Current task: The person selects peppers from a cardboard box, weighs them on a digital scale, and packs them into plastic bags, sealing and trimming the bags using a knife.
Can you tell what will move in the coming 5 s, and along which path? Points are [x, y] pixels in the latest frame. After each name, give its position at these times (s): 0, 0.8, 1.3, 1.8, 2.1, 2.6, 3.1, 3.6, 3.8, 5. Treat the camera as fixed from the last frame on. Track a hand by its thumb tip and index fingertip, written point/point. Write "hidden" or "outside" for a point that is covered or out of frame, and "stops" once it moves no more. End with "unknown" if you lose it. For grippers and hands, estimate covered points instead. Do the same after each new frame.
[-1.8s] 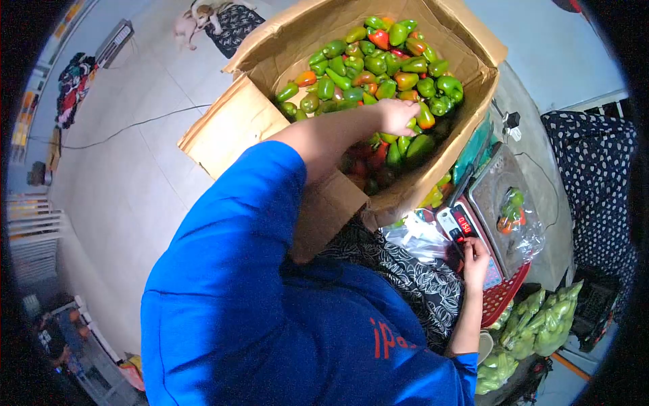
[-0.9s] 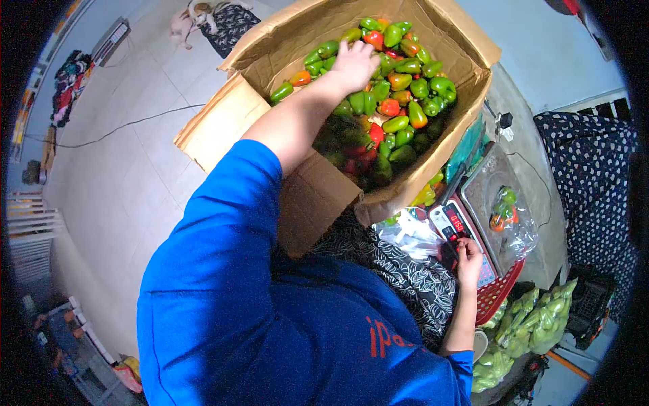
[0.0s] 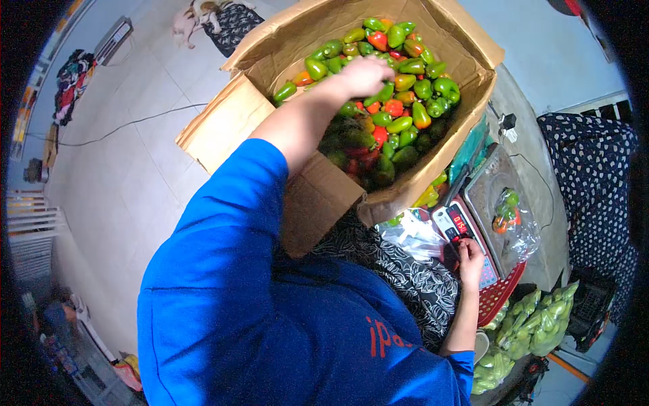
large knife with black handle: [467, 171] [467, 171] [467, 171] [468, 164] [479, 169] [461, 122] [464, 103] [503, 198] [476, 193] [469, 208]
small red pepper: [372, 107] [372, 107] [402, 103] [405, 77] [418, 82] [443, 120] [472, 105] [446, 61] [508, 135] [519, 239]
left hand: [380, 86]/[389, 80] [374, 98]/[371, 94] [396, 101]/[390, 97] [408, 53]/[418, 64] [431, 94]/[431, 87] [467, 106]/[465, 111] [463, 102]/[472, 108] [428, 50]/[451, 65] [506, 134]/[508, 123] [520, 201]/[528, 186]
right hand: [463, 243]/[462, 243] [463, 244]/[462, 243] [462, 227]/[465, 220] [442, 178]/[469, 175] [463, 181]/[465, 179] [465, 207]/[472, 195] [469, 178]/[472, 171] [490, 221]/[483, 221] [463, 227]/[462, 221] [482, 260]/[477, 253]

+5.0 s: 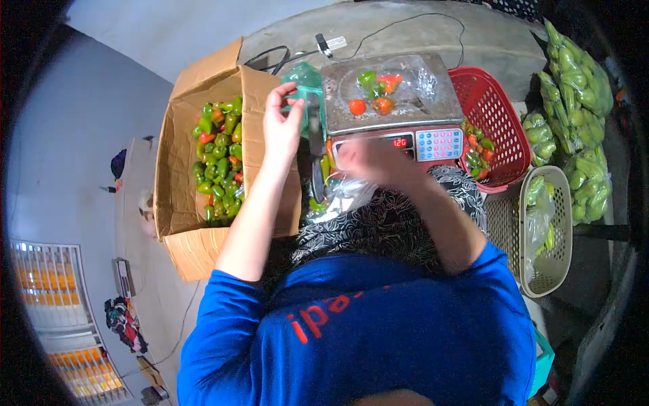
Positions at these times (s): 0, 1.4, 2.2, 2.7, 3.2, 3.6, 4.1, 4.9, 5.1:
clear plastic bag of peppers: [385, 89] [401, 102] [380, 268] [370, 271] [386, 258] [377, 260] [383, 257] [352, 266] [335, 314]
left hand: [302, 102]/[295, 86] [401, 106]/[388, 93] [408, 296]/[409, 259] [291, 203]/[316, 113] [378, 264]/[384, 243] [390, 269]/[401, 248] [394, 254]/[408, 243] [297, 246]/[358, 245] [256, 300]/[318, 246]
right hand: [341, 166]/[347, 162] [444, 100]/[433, 68] [445, 352]/[476, 83] [364, 229]/[371, 227] [371, 243]/[359, 231] [363, 286]/[347, 257] [392, 284]/[377, 241] [349, 310]/[339, 265] [330, 332]/[318, 303]

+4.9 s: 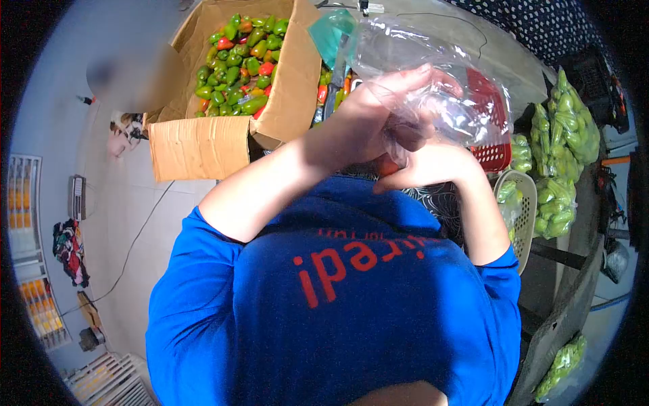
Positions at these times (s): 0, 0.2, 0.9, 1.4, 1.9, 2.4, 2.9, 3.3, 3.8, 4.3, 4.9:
clear plastic bag of peppers: [400, 147] [389, 181] [390, 176] [405, 129] [405, 148] [404, 147] [403, 125] [382, 186] [388, 180] outside [325, 64]
left hand: [424, 68]/[453, 93] [434, 62]/[458, 62] [488, 90]/[473, 28] [415, 170]/[411, 113] [401, 145]/[409, 130] [399, 164]/[405, 122] [385, 147]/[395, 107] [424, 162]/[430, 139] [326, 65]/[347, 76] [149, 39]/outside outside
right hand: [383, 196]/[374, 156] [367, 214]/[356, 181] [385, 146]/[376, 138] [443, 114]/[411, 105] [448, 120]/[415, 98] [448, 119]/[419, 97] [445, 108]/[414, 93] [381, 162]/[370, 150] [424, 148]/[392, 132] [350, 27]/outside [348, 66]/[341, 52]

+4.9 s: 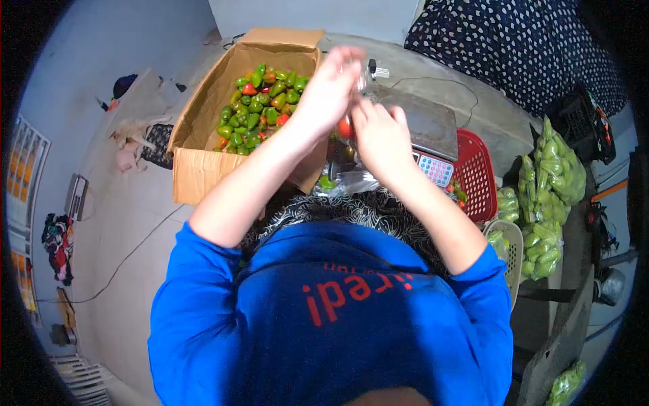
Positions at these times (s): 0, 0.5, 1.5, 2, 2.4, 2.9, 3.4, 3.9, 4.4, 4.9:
clear plastic bag of peppers: [347, 127] [310, 144] [299, 49] [311, 24] [348, 66] [368, 203] [354, 215] [439, 214] [434, 208] [435, 206]
left hand: [361, 66]/[365, 57] [293, 57]/[309, 49] [353, 68]/[361, 49] [264, 36]/[254, 54] [318, 110]/[309, 113] [331, 122]/[349, 183] [378, 134]/[371, 177] [419, 220]/[418, 212] [413, 221]/[415, 214] [427, 228]/[428, 219]
right hand: [362, 129]/[357, 117] [335, 135]/[328, 94] [351, 116]/[354, 53] [413, 91]/[354, 40] [455, 124]/[415, 133] [448, 172]/[390, 173] [378, 241]/[376, 204] [424, 240]/[424, 224] [424, 229]/[418, 223] [435, 233]/[429, 217]

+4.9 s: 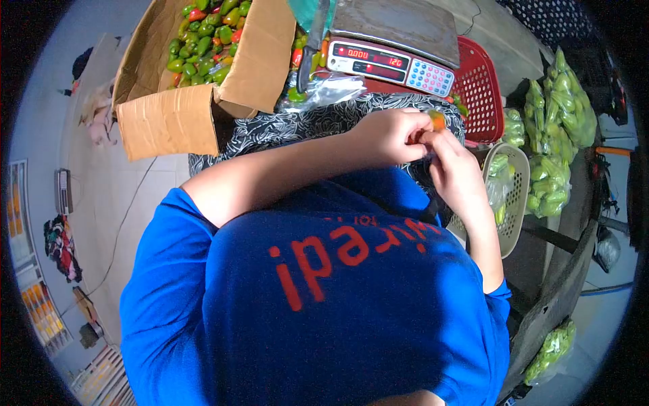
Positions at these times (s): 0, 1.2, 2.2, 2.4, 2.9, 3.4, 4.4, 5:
large knife with black handle: [313, 43] [313, 43] [313, 43] [313, 43] [313, 43] [313, 43] [273, 45] [254, 58]
clear plastic bag of peppers: [435, 123] [425, 170] [424, 181] [414, 173] [365, 125] [276, 31] [269, 46] [273, 31]
left hand: [424, 152]/[425, 140] [445, 168]/[447, 163] [437, 171]/[433, 164] [423, 163]/[420, 155] [375, 101]/[370, 105] [240, 15]/[248, 21] [239, 17]/[248, 25] [218, 14]/[224, 21]
right hand: [436, 160]/[427, 138] [485, 146]/[469, 149] [487, 137]/[468, 152] [474, 144]/[461, 164] [437, 50]/[412, 36] [301, 63]/[307, 54] [264, 61]/[264, 61] [260, 96]/[265, 56]

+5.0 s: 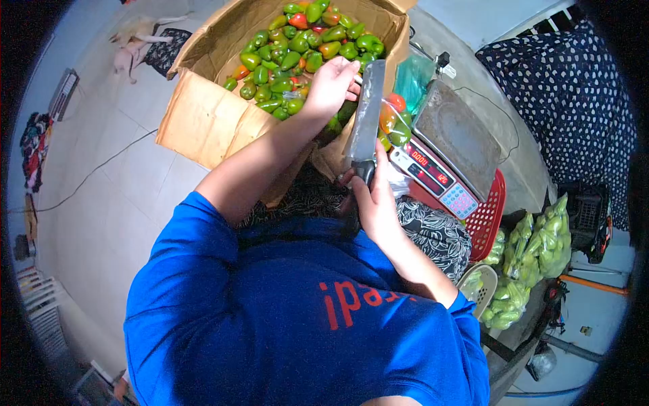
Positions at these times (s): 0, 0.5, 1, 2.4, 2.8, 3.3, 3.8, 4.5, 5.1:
large knife with black handle: [364, 137] [396, 135] [383, 117] [373, 116] [364, 91] [395, 123] [375, 138] [361, 115] [459, 141]
clear plastic bag of peppers: [393, 122] [372, 142] hidden [396, 124] [392, 101] [395, 111] [392, 121] [386, 115] [375, 186]
left hand: [354, 62]/[355, 74] [369, 96]/[365, 91] [359, 138]/[349, 135] [362, 95]/[345, 101] [348, 88]/[334, 95] [354, 82]/[349, 95] [355, 88]/[353, 102] [345, 93]/[345, 104] [333, 70]/[334, 61]
right hand: [355, 182]/[377, 145] [389, 163]/[405, 135] [368, 150]/[378, 130] [350, 133]/[372, 124] [351, 106]/[368, 100] [381, 156]/[404, 123] [371, 170]/[395, 122] [350, 136]/[377, 93] [445, 162]/[438, 148]

